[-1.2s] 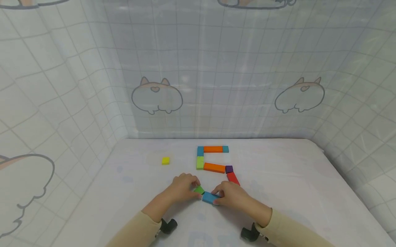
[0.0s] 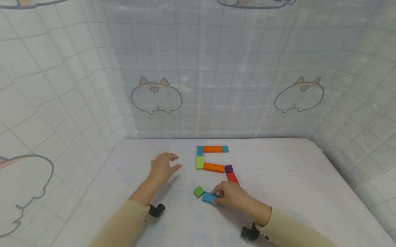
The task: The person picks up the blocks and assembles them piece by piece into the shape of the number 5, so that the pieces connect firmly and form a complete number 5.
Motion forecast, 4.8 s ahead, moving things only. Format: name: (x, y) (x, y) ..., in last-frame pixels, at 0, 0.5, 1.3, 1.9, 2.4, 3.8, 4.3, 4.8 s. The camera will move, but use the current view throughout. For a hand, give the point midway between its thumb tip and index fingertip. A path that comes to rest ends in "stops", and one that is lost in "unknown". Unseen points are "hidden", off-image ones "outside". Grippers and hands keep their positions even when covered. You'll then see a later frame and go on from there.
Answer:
small yellow block: hidden (166, 159) (165, 159) (167, 161) (174, 166) (192, 182) stops
left hand: (174, 163) (164, 158) (160, 160) (162, 162) (169, 168) (187, 186) stops

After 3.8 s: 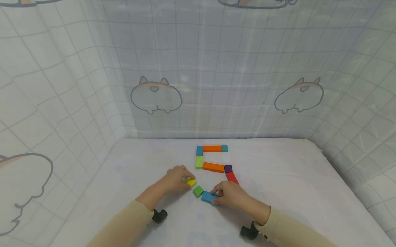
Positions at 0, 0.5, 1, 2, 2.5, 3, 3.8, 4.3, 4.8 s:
left hand: (187, 186) (189, 186) (188, 187) (189, 188) (191, 188) (193, 193) (193, 194) (192, 191) (188, 187)

